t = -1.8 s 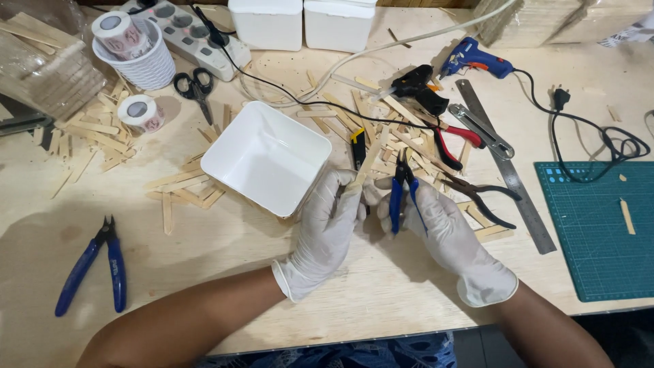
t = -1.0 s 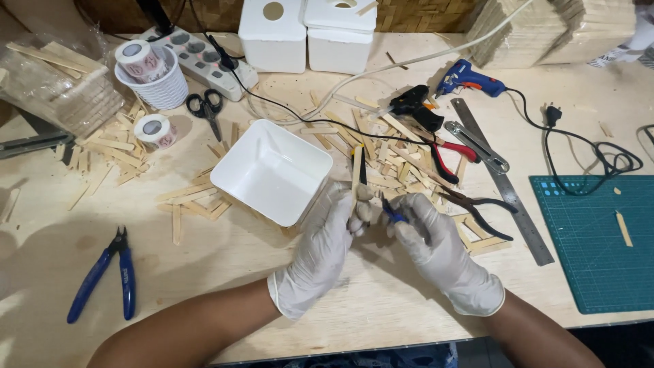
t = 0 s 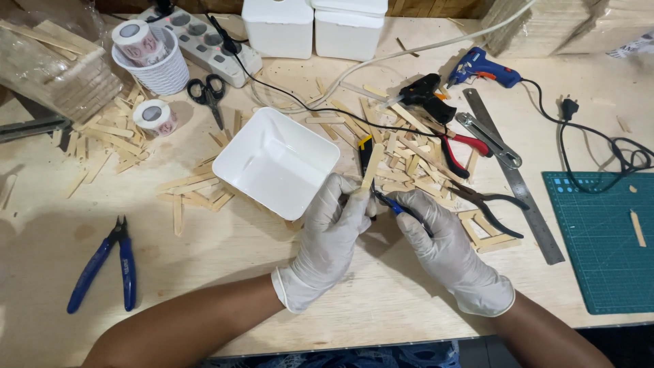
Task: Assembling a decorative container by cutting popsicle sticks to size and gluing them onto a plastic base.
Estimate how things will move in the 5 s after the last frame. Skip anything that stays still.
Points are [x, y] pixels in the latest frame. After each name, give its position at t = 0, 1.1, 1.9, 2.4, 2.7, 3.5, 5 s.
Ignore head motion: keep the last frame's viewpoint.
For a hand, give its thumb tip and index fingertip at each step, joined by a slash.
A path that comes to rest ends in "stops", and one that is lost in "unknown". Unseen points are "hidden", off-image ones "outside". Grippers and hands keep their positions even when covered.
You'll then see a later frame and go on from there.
wooden popsicle stick: [372, 170] [378, 176] [378, 185] [357, 164] [374, 167] [377, 175] [389, 181]
blue-handled flush cutters: [394, 205] [398, 212] [398, 214] [400, 208] [399, 208] [399, 212] [403, 216]
left hand: [366, 188]/[364, 201] [369, 187]/[365, 204] [372, 198]/[367, 211] [346, 176]/[364, 181] [360, 187]/[366, 190] [366, 191]/[369, 194] [378, 201]/[374, 198]
right hand: [396, 212]/[390, 196] [400, 223]/[396, 210] [400, 221]/[392, 210] [396, 217]/[404, 204] [396, 217]/[399, 190] [397, 220]/[389, 201] [402, 225]/[400, 223]

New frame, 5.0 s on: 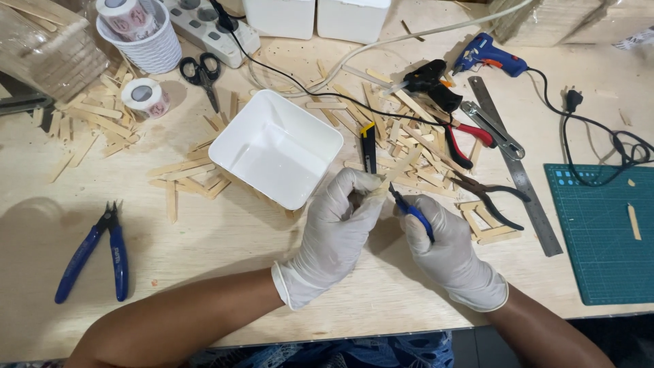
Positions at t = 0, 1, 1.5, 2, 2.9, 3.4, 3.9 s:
wooden popsicle stick: [396, 171] [408, 189] [410, 205] [411, 212] [378, 167] [373, 165] [370, 163]
blue-handled flush cutters: [407, 208] [448, 182] [460, 190] [466, 194] [440, 170] [398, 192] [395, 197]
left hand: [384, 191]/[380, 189] [392, 204]/[391, 203] [395, 218]/[392, 216] [401, 222]/[399, 221] [368, 178]/[372, 186] [359, 179]/[366, 187] [362, 182]/[369, 186]
right hand: [405, 216]/[403, 214] [414, 193]/[425, 180] [417, 184]/[424, 190] [422, 187]/[431, 192] [452, 178]/[410, 152] [405, 207]/[399, 177] [399, 205]/[395, 186]

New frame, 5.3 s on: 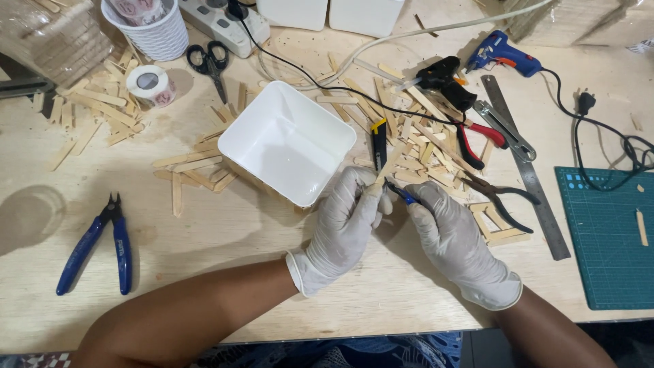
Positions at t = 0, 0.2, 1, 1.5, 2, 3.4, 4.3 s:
blue-handled flush cutters: [405, 195] [405, 198] [407, 216] [415, 190] [436, 179] [413, 201] [411, 202]
right hand: [412, 201]/[404, 194] [412, 203]/[404, 198] [407, 203]/[410, 246] [413, 199]/[415, 178] [426, 188]/[436, 183] [404, 209]/[407, 206] [408, 207]/[410, 201]

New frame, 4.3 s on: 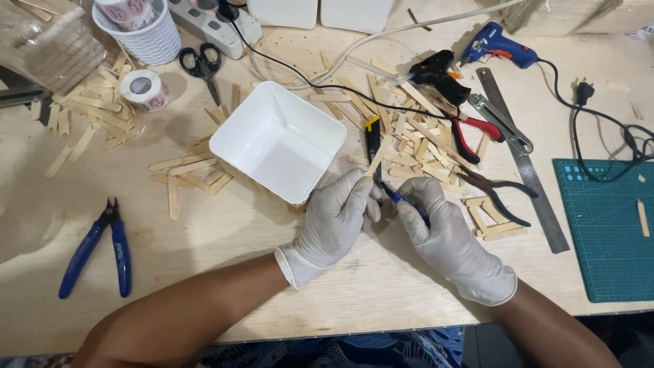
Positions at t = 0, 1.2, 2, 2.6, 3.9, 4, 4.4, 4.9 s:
wooden popsicle stick: [376, 160] [373, 161] [378, 178] [384, 178] [173, 349] [195, 347] [195, 317] [253, 297]
blue-handled flush cutters: [399, 199] [393, 205] [401, 212] [402, 211] [426, 188] stops
blue-handled flush cutters: [104, 238] [104, 238] [104, 238] [104, 238] [104, 238] [104, 238] [142, 237] [265, 243]
left hand: [371, 177]/[379, 197] [367, 182]/[377, 205] [373, 197]/[384, 222] [376, 196]/[382, 220] outside/[227, 367] outside [198, 349]/[234, 351] [254, 331]/[284, 331]
right hand: [401, 204]/[404, 197] [408, 198]/[404, 216] [404, 219]/[400, 208] [396, 215]/[401, 208] [283, 270]/[253, 246] [168, 276]/[156, 244] [127, 308]/[137, 251] [286, 270]/[293, 250]

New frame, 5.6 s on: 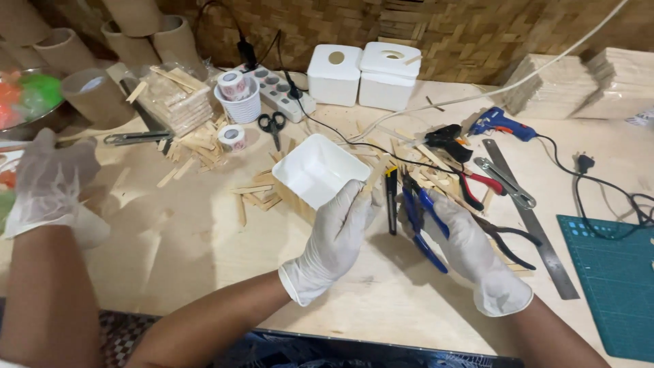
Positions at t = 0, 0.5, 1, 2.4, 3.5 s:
wooden popsicle stick: [372, 179] [372, 192] [374, 197] [376, 199] [372, 191]
blue-handled flush cutters: [417, 220] [393, 223] [390, 227] [395, 237] [385, 225]
left hand: [357, 189]/[372, 206] [363, 209]/[364, 221] [363, 211]/[365, 225] [366, 216]/[366, 234] [364, 206]/[364, 220]
right hand: [423, 196]/[407, 185] [406, 229]/[384, 222] [403, 229]/[380, 215] [406, 242]/[393, 233] [402, 231]/[378, 234]

